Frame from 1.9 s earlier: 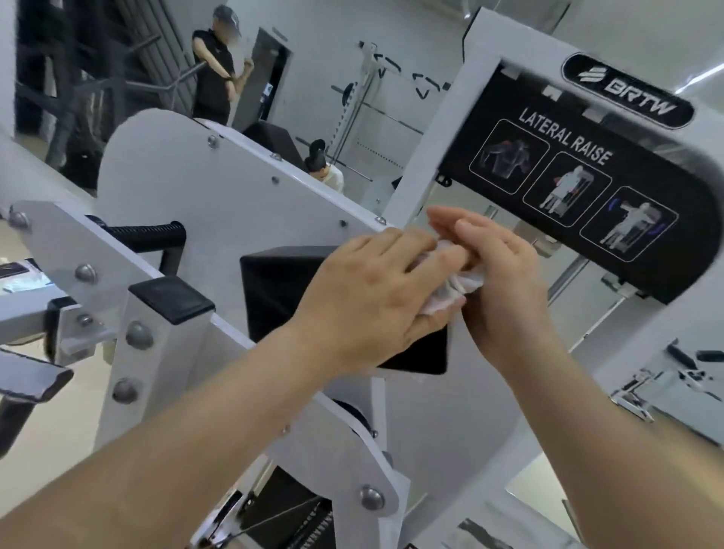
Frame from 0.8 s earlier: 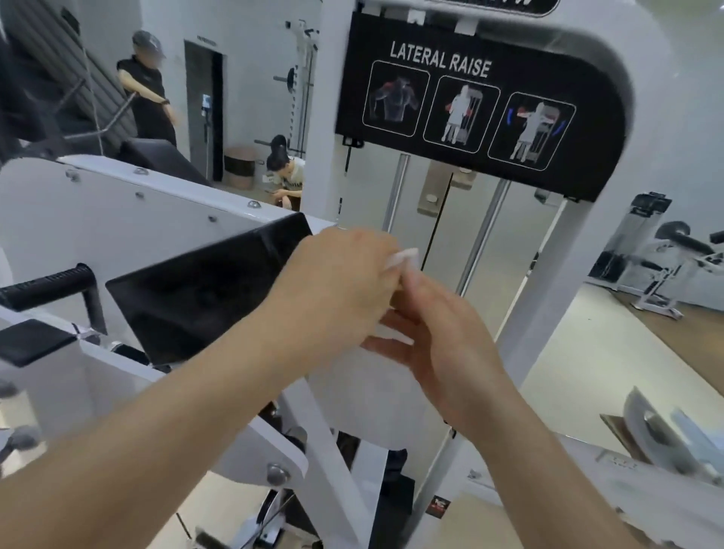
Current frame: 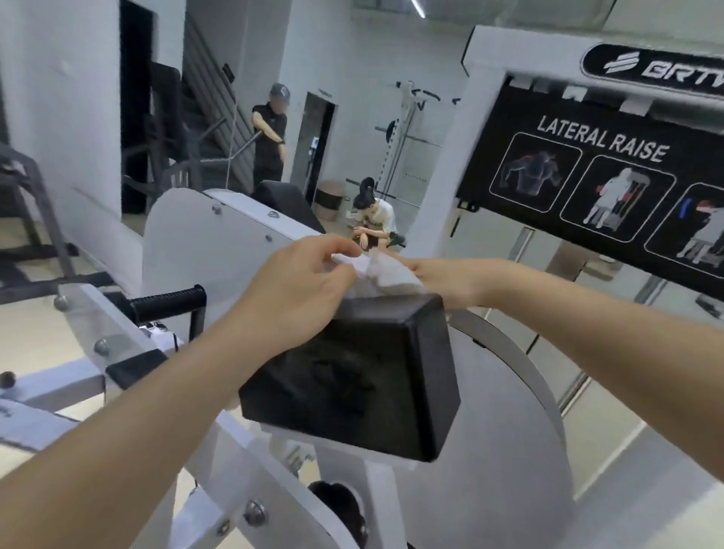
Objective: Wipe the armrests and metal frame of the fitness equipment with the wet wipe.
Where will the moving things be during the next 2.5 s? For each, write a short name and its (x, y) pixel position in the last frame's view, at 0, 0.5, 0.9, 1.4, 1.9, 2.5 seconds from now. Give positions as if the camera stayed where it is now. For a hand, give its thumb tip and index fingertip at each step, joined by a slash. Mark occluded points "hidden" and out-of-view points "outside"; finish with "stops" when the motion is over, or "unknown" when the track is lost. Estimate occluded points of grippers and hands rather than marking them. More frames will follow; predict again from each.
white wet wipe: (377, 275) (341, 282) (315, 287) (383, 314) (473, 351) hidden
left hand: (346, 258)/(364, 247) (259, 254)/(248, 182) (318, 235)/(336, 219) (463, 309)/(444, 330) (494, 442)/(488, 439) (457, 498)/(464, 443)
right hand: (375, 299)/(371, 261) (243, 232)/(230, 207) (291, 259)/(294, 262) (452, 315)/(448, 336) (484, 411)/(470, 373) (465, 548)/(445, 479)

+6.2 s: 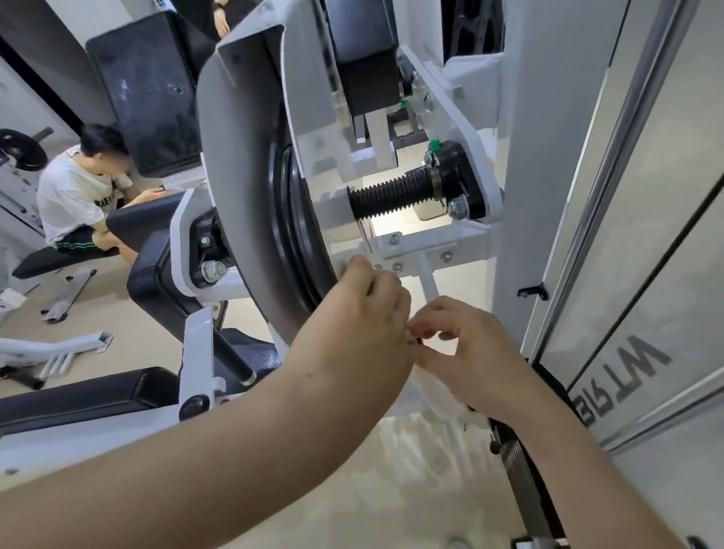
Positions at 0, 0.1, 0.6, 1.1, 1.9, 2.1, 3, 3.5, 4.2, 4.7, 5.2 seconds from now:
white wet wipe: (430, 383) (417, 339) (366, 241) (344, 89) (375, 278) (382, 322) (441, 386) (433, 318) (461, 294) (434, 289) (413, 286)
left hand: (386, 336)/(372, 321) (385, 334)/(364, 329) (339, 255)/(342, 225) (329, 51)/(362, 51) (352, 288)/(332, 299) (370, 406)/(380, 397) (405, 443)/(424, 387) (442, 408)/(456, 368) (428, 312)/(436, 298) (427, 345)/(426, 337) (428, 354)/(438, 334)
right hand: (417, 364)/(413, 361) (407, 326)/(403, 324) (373, 265)/(354, 228) (328, 83)/(294, 96) unknown

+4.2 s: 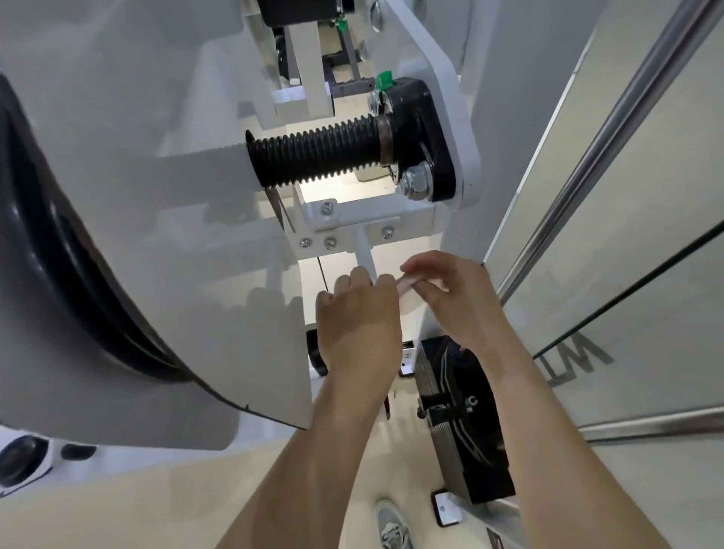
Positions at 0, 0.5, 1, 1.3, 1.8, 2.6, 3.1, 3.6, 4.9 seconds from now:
white wet wipe: (405, 283) (373, 273) (348, 265) (372, 320) (370, 327) (379, 353) (308, 374) (277, 386) hidden
left hand: (366, 305)/(375, 286) (363, 346)/(362, 334) (365, 359)/(376, 331) (396, 412)/(397, 420) (375, 434)/(377, 435) (382, 455)/(388, 473) (256, 487)/(287, 429) outside/(220, 469) (95, 518)/(146, 480)
right hand: (418, 282)/(402, 270) (398, 305)/(386, 321) (337, 261)/(354, 260) (367, 286)/(367, 291) (362, 278)/(362, 284) (384, 358)/(362, 336) (299, 445)/(308, 387) (276, 454)/(264, 401) (172, 447)/(192, 429)

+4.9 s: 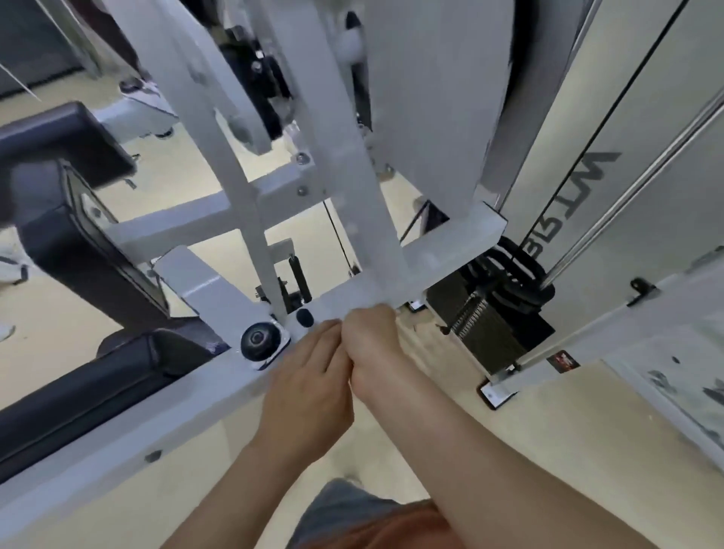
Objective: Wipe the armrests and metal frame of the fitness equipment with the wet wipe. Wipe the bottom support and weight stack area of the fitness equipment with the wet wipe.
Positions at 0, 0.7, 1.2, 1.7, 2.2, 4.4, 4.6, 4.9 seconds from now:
white wet wipe: hidden (356, 491) outside (387, 466) (339, 397) hidden (335, 325) (309, 340)
left hand: (325, 374)/(344, 343) (346, 477)/(354, 473) (399, 507)/(408, 521) (382, 452)/(386, 438) (328, 385)/(329, 377) (313, 350)/(316, 339) (316, 356)/(318, 339) (304, 372)/(307, 364)
right hand: (346, 319)/(345, 315) (373, 503)/(362, 506) outside (410, 465)/(404, 474) (348, 408)/(352, 410) unknown

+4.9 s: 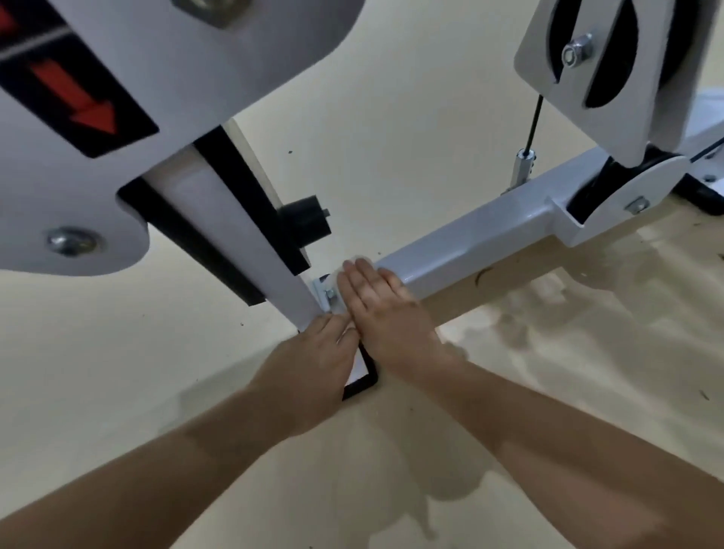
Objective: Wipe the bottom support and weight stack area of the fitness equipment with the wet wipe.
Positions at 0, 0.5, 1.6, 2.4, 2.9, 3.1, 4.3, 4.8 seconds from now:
white wet wipe: (353, 269) (353, 342) (326, 374) (293, 303) (328, 384) (357, 368) hidden (322, 303)
left hand: (325, 370)/(344, 342) (282, 462)/(306, 407) (345, 411)/(348, 375) (290, 325)/(302, 327) (326, 418)/(342, 378) (342, 399)/(349, 361) (302, 343)/(299, 347) (236, 381)/(279, 328)
right hand: (367, 308)/(355, 278) (374, 335)/(358, 344) (341, 426)/(349, 376) (340, 426)/(328, 380) (358, 427)/(347, 381) (354, 429)/(347, 389) (311, 342)/(303, 330) (289, 317)/(290, 314)

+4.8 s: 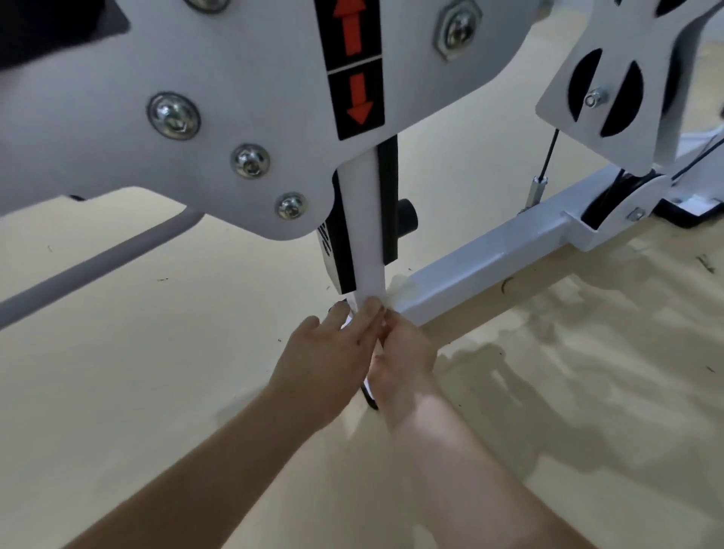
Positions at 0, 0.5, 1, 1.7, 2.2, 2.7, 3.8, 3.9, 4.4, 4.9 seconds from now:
white wet wipe: (396, 294) (397, 235) (367, 279) (371, 175) (364, 102) (331, 49) (513, 21) (544, 14) outside outside
left hand: (326, 366)/(358, 317) (330, 311)/(368, 228) (300, 357)/(355, 270) (282, 224)/(323, 191) (262, 186)/(300, 177) (274, 172)/(302, 197) (399, 127)/(423, 10) (402, 138)/(427, 10) (389, 27)/outside (176, 40)/outside
right hand: (368, 307)/(365, 306) (372, 252)/(368, 253) (370, 275)/(360, 275) (357, 208)/(344, 206) (384, 137)/(378, 120) (337, 73)/(326, 41) (508, 51)/(502, 33) (538, 31)/(532, 12) outside outside

